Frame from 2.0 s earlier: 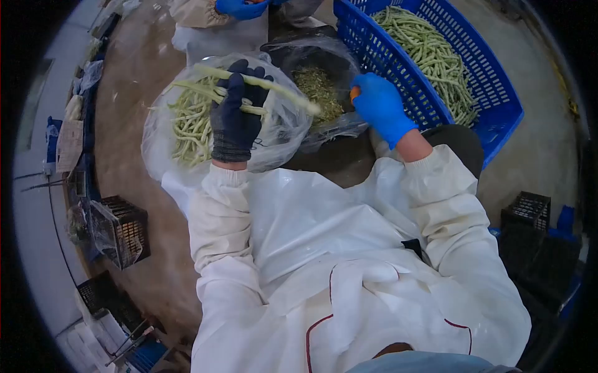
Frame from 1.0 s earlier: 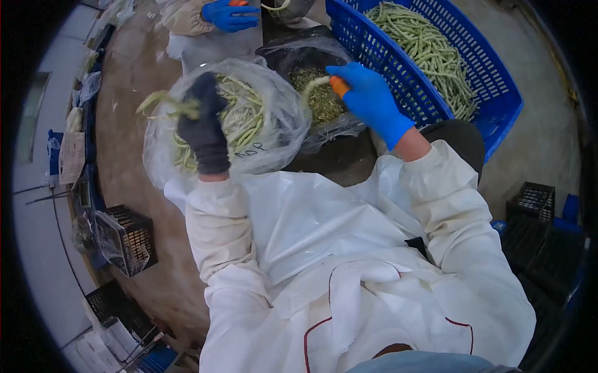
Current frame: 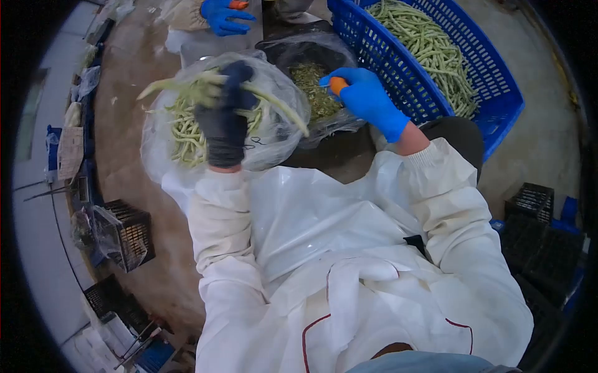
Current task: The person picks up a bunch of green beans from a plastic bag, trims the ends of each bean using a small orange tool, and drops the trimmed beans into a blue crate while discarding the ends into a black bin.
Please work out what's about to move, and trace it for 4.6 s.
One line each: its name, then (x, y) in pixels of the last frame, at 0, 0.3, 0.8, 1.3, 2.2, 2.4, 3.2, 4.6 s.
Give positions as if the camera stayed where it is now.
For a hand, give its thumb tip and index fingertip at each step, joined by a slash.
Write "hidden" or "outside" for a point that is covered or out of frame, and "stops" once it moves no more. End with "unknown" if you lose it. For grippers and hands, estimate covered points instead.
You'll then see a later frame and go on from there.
small orange trimming tool: (336, 85) (362, 70) (331, 90) (331, 104) (330, 91) (346, 88) (312, 113) (350, 69)
small bunch of green beans: (220, 90) (165, 114) (243, 90) (303, 91) (253, 93) (221, 96) (268, 92) (288, 98)
single green bean: (271, 101) (192, 96) (286, 68) hidden hidden hidden hidden hidden
left hand: (239, 91)/(241, 72) (152, 101)/(156, 87) (272, 83)/(273, 65) (313, 107)/(312, 91) (285, 92)/(288, 83) (223, 82)/(237, 61) (288, 89)/(295, 83) (301, 109)/(311, 104)
right hand: (333, 86)/(328, 81) (356, 71)/(352, 60) (328, 87)/(321, 69) (331, 98)/(322, 84) (330, 94)/(319, 89) (342, 83)/(336, 69) (314, 111)/(303, 97) (355, 72)/(348, 57)

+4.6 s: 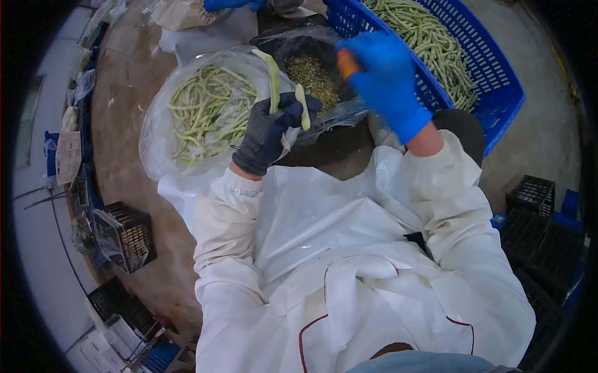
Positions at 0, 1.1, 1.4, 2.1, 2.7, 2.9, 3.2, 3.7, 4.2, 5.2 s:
small orange trimming tool: (347, 63) (344, 95) (348, 73) (329, 86) (310, 105) (311, 120) (338, 71) (310, 108) (361, 50) (356, 62)
small bunch of green beans: (283, 95) (292, 106) (307, 96) (206, 91) (254, 85) (259, 90) (277, 82) (304, 70) (307, 87) (316, 86)
left hand: (297, 106)/(307, 100) (286, 108)/(288, 84) (310, 104)/(311, 85) (195, 88)/(202, 67) (266, 91)/(273, 77) (271, 91)/(281, 81) (279, 106)/(293, 96) (295, 113)/(296, 88) (289, 107)/(296, 100) (294, 116)/(294, 96)
right hand: (352, 66)/(345, 52) (341, 93)/(335, 83) (339, 75)/(331, 68) (329, 77)/(320, 60) (305, 103)/(299, 96) (308, 118)/(297, 112) (333, 71)/(328, 63) (306, 105)/(298, 97) (360, 45)/(361, 38) (355, 60)/(344, 50)

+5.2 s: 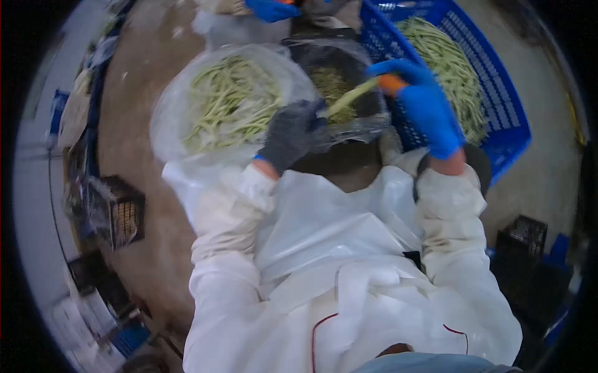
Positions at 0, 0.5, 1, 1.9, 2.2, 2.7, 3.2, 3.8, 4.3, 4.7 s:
small orange trimming tool: (391, 84) (421, 87) (397, 97) (371, 115) (372, 115) (373, 123) (377, 121) (379, 122) stops
clear plastic bag of beans: (234, 104) (236, 115) (226, 113) (232, 112) (234, 109) (219, 113) (207, 115) (237, 115) (242, 111) (242, 111)
left hand: (320, 122)/(323, 103) (256, 120)/(244, 119) (208, 116)/(210, 114) (266, 89)/(245, 86) (255, 74)/(252, 74) (173, 112)/(169, 113) (155, 128)/(153, 129) (304, 98)/(300, 90) (237, 99)/(237, 86) (241, 95)/(240, 90)
right hand: (390, 81)/(381, 70) (422, 83)/(418, 70) (398, 96)/(392, 83) (373, 112)/(367, 101) (375, 111)/(369, 103) (377, 119)/(372, 113) (383, 120)/(374, 108) (382, 120)/(376, 110) stops

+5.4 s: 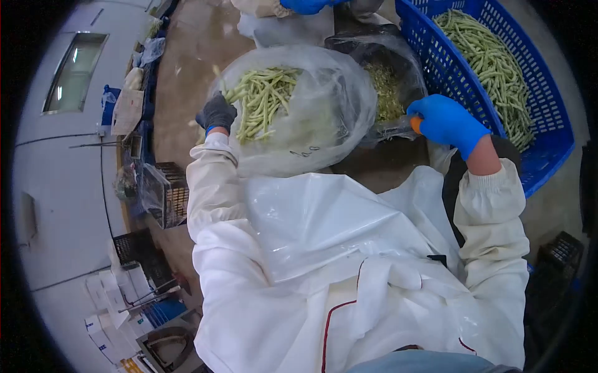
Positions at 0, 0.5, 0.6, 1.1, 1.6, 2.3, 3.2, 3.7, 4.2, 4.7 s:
small orange trimming tool: (416, 124) (409, 121) (408, 123) (413, 123) (413, 121) (374, 40) (365, 97) (385, 85) (383, 74) (369, 84)
large bunch of green beans: (217, 101) (206, 109) (216, 108) (249, 99) (230, 101) (344, 91) (339, 97) (332, 87) (307, 84) (329, 84)
single green bean: hidden hidden hidden hidden hidden (373, 53) (366, 75) (358, 82) (355, 78) hidden
left hand: (229, 106)/(221, 98) (218, 105)/(217, 104) (225, 104)/(223, 104) (262, 103)/(247, 106) (242, 104)/(231, 105) (355, 101)/(363, 80) (356, 107)/(354, 91) (349, 102)/(333, 67) (333, 85)/(320, 67) (357, 99)/(348, 85)
right hand: (418, 122)/(415, 115) (414, 119)/(409, 112) (414, 121)/(408, 115) (417, 121)/(413, 114) (420, 120)/(416, 114) (365, 33)/(364, 44) (355, 95)/(349, 91) (386, 84)/(376, 74) (381, 77)/(372, 79) (363, 87)/(354, 90)

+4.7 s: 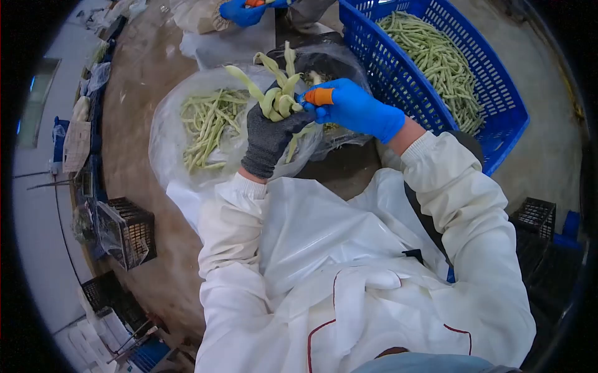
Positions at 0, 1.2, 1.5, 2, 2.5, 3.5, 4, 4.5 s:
small orange trimming tool: (319, 96) (340, 93) (315, 109) (328, 91) (348, 96) (423, 65) hidden hidden
large bunch of green beans: (278, 101) (189, 106) (281, 100) (265, 98) (172, 125) (193, 119) (195, 107) (192, 111)
single green bean: hidden hidden hidden (299, 93) (338, 107) stops
left hand: (307, 113)/(296, 100) (221, 103)/(209, 89) (300, 116)/(285, 100) (289, 108)/(279, 94) (165, 126)/(162, 94) (204, 114)/(197, 92) (212, 105)/(214, 95) (219, 109)/(212, 93)
right hand: (312, 100)/(303, 104) (336, 94)/(327, 83) (313, 107)/(305, 99) (327, 90)/(316, 81) (350, 92)/(352, 91) (424, 65)/(416, 49) (347, 121)/(349, 121) (351, 122)/(353, 121)

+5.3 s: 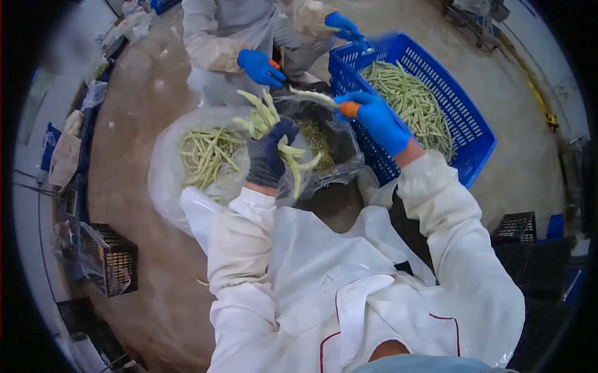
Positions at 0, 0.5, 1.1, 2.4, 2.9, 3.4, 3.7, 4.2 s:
small orange trimming tool: (349, 109) (339, 129) (347, 106) (340, 121) (327, 129) (343, 120) (346, 120) (332, 131)
large bunch of green beans: (271, 131) (288, 119) (298, 124) (244, 122) (259, 124) (291, 121) (289, 120) (296, 122)
single green bean: hidden hidden hidden (254, 113) (283, 108) (320, 117) (325, 116) (319, 124)
left hand: (281, 126)/(284, 119) (303, 127)/(299, 115) (315, 132)/(310, 126) (245, 115)/(247, 103) (264, 116)/(265, 107) (298, 131)/(291, 121) (307, 134)/(299, 121) (312, 134)/(302, 120)
right hand: (344, 107)/(337, 101) (339, 127)/(332, 116) (343, 110)/(335, 111) (339, 120)/(330, 112) (324, 128)/(319, 121) (339, 115)/(339, 112) (348, 116)/(344, 112) (333, 131)/(329, 123)

